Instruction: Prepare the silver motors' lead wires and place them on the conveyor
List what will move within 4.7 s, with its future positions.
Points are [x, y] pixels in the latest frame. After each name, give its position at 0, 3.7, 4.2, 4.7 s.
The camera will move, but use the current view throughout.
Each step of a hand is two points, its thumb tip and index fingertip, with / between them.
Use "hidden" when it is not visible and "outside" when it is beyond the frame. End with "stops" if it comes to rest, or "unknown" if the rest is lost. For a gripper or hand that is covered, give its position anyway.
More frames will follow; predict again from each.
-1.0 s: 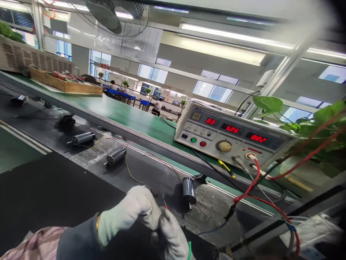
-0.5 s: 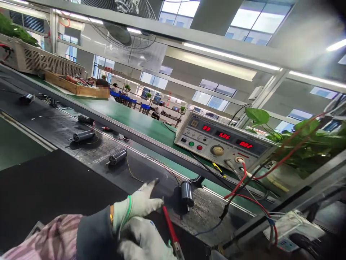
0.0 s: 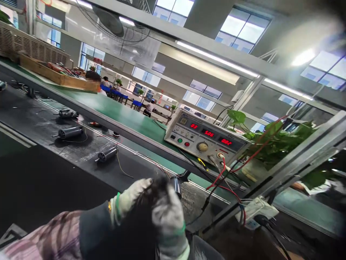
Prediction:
silver motor with lead wires: [176, 186] hidden [124, 240] [127, 233]
right hand: [161, 190]/[159, 187] [142, 204]/[140, 207] [137, 207]/[132, 209] [141, 229]/[141, 225]

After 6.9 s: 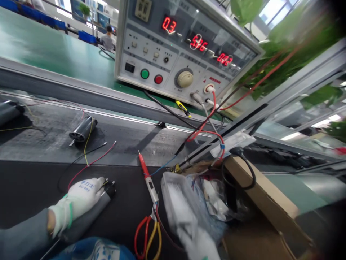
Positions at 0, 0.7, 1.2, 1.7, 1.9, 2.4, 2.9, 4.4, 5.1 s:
silver motor with lead wires: [95, 207] [100, 202] [99, 201] [77, 214] [82, 207] [91, 194] [93, 190] [106, 193] [92, 209]
scissors with red and yellow handles: [150, 230] [150, 230] [150, 230] [150, 230] [150, 230] [150, 230] [150, 230] [150, 230] [148, 221]
white cable tie: hidden hidden hidden hidden hidden [119, 175] [112, 180] hidden [111, 168]
left hand: [103, 187]/[103, 187] [103, 190]/[106, 187] [100, 192]/[106, 187] [103, 184]/[103, 184] [105, 185]/[105, 183] [111, 178]/[117, 172] [107, 178]/[111, 178] [112, 212]/[112, 212] [107, 191]/[107, 191]
right hand: [179, 225]/[178, 228] [202, 198]/[200, 194] [198, 188]/[197, 188] unknown

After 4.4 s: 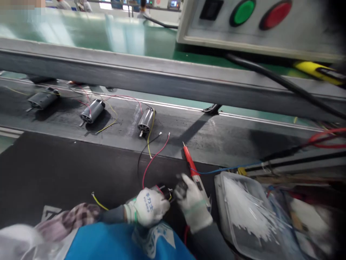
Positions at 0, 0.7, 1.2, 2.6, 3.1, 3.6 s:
silver motor with lead wires: [161, 199] [151, 234] [136, 237] hidden [191, 117] [206, 123]
scissors with red and yellow handles: [188, 235] [203, 234] [188, 241] outside stops
white cable tie: hidden [161, 169] [149, 159] [63, 192] stops
blue test lead: [219, 170] [219, 170] [219, 170] [219, 170] [219, 170] [201, 209]
left hand: [162, 209]/[161, 209] [156, 186]/[155, 185] [157, 169]/[157, 173] unknown
right hand: [174, 171]/[173, 174] [197, 241]/[214, 229] [180, 244]/[184, 212] unknown

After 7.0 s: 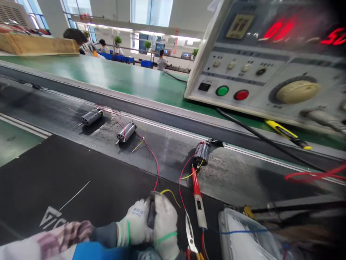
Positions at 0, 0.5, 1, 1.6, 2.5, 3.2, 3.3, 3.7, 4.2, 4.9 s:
silver motor with lead wires: [152, 212] [160, 217] [138, 217] [139, 220] [137, 221] [149, 213] [147, 213] [152, 211] [152, 212] [151, 206]
white cable tie: hidden hidden hidden hidden [167, 236] [162, 192] [161, 193] [165, 199] [163, 200] [159, 196]
right hand: [159, 192]/[153, 191] [173, 202]/[172, 193] [158, 206]/[159, 190] [185, 218]/[183, 212] [186, 242]/[177, 234] [159, 196]/[157, 198] [164, 194]/[159, 195] [165, 198]/[162, 194] [163, 198]/[159, 195] [166, 194]/[163, 203]

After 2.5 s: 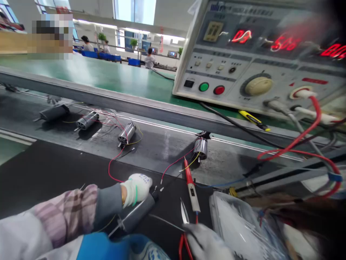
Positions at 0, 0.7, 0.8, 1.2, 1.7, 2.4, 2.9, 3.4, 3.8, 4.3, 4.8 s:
silver motor with lead wires: [138, 213] [148, 206] [145, 205] [149, 204] [149, 205] [148, 200] [148, 203] [150, 200] [156, 205] [150, 203] [141, 216]
scissors with red and yellow handles: [186, 225] [186, 225] [186, 225] [186, 225] [186, 225] [186, 225] [186, 225] [186, 225] [186, 225] [186, 225] [187, 234]
white cable tie: [167, 222] [159, 184] [158, 185] [162, 190] [161, 191] [157, 188] [155, 192] [157, 192] [163, 207] [170, 186] [147, 171]
left hand: [149, 189]/[148, 188] [151, 187]/[157, 179] [153, 185]/[157, 180] [154, 184]/[157, 184] [156, 187]/[158, 187] [150, 193]/[151, 188] [150, 193]/[151, 192] [151, 194]/[152, 195] [157, 214]/[155, 216] [153, 213]/[154, 212] [152, 182]/[151, 187]
right hand: [183, 224]/[175, 219] [157, 188]/[155, 190] [161, 186]/[157, 188] [163, 189]/[159, 186] [160, 189]/[157, 188] [163, 185]/[161, 194] [156, 200]/[153, 182] [159, 189]/[155, 188] [167, 198]/[165, 198] [172, 201]/[172, 191] [185, 245]/[187, 220]

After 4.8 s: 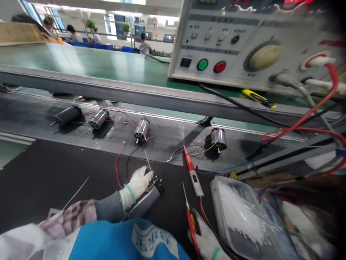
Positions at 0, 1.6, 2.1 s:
silver motor with lead wires: [145, 202] hidden [175, 137]
scissors with red and yellow handles: [190, 215] hidden [184, 210]

